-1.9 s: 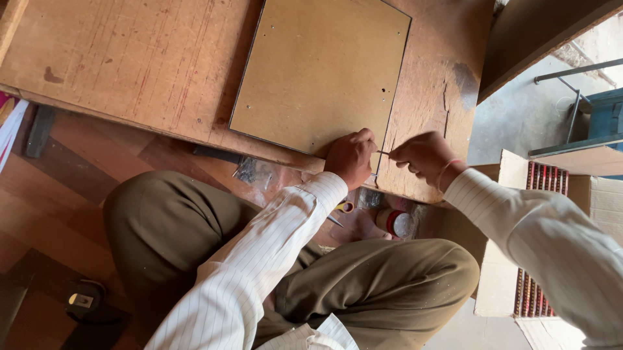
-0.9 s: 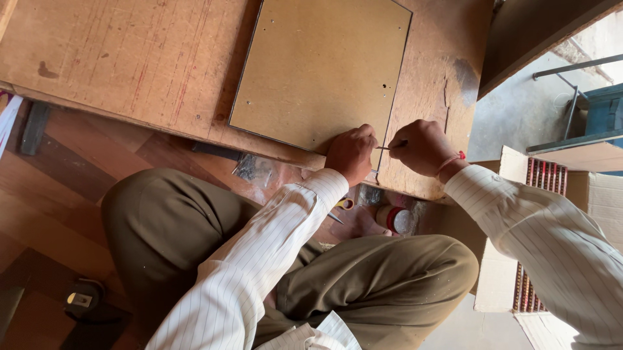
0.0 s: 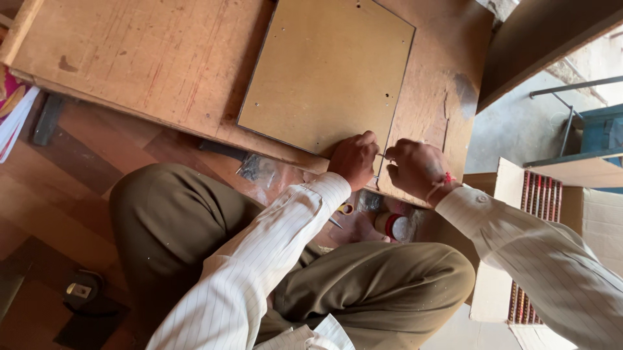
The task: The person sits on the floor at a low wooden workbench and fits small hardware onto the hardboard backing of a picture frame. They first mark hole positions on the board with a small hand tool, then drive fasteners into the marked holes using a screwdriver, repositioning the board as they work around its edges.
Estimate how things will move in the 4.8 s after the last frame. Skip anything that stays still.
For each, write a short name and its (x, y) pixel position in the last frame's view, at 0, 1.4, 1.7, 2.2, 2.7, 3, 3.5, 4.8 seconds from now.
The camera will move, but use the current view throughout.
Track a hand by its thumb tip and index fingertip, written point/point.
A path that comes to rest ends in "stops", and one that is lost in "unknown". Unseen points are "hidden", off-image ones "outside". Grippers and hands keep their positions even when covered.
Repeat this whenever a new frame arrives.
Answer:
brown hardboard frame backing: (329, 78) (332, 66) (339, 67) (346, 69) stops
small dark-handled screwdriver: (392, 157) (381, 157) (397, 149) (350, 182) (271, 173) (275, 171) (323, 173) (391, 163)
left hand: (366, 157)/(372, 157) (256, 99)/(237, 79) (276, 116)/(256, 100) (266, 115)/(260, 103) (260, 113)/(257, 111) (263, 111)/(259, 109) (280, 115)/(280, 112) (326, 131)/(327, 129)
right hand: (393, 166)/(389, 159) (374, 159)/(375, 159) (387, 147)/(389, 144) (335, 178)/(338, 176) (267, 176)/(272, 171) (266, 172)/(270, 168) (317, 171)/(321, 172) (384, 160)/(376, 165)

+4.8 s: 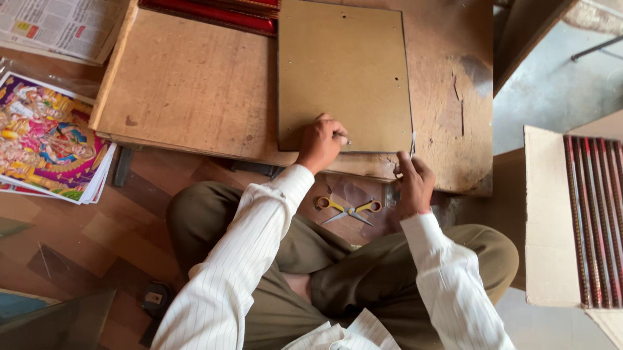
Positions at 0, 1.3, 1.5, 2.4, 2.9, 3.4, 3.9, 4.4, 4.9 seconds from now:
small dark-handled screwdriver: (411, 156) (384, 139) (386, 139) (384, 142) (381, 136) (380, 140) (375, 143) (379, 140) (380, 140)
left hand: (341, 138)/(342, 136) (344, 137)/(340, 137) (344, 136)/(340, 135) (341, 137)/(338, 137) (341, 131)/(341, 130) (336, 140)/(338, 139) (337, 142)/(338, 140) (336, 138)/(338, 138) (329, 139)/(332, 139)
right hand: (403, 154)/(397, 160) (378, 141)/(390, 125) (380, 140)/(392, 127) (377, 141)/(390, 128) (375, 138)/(382, 132) stops

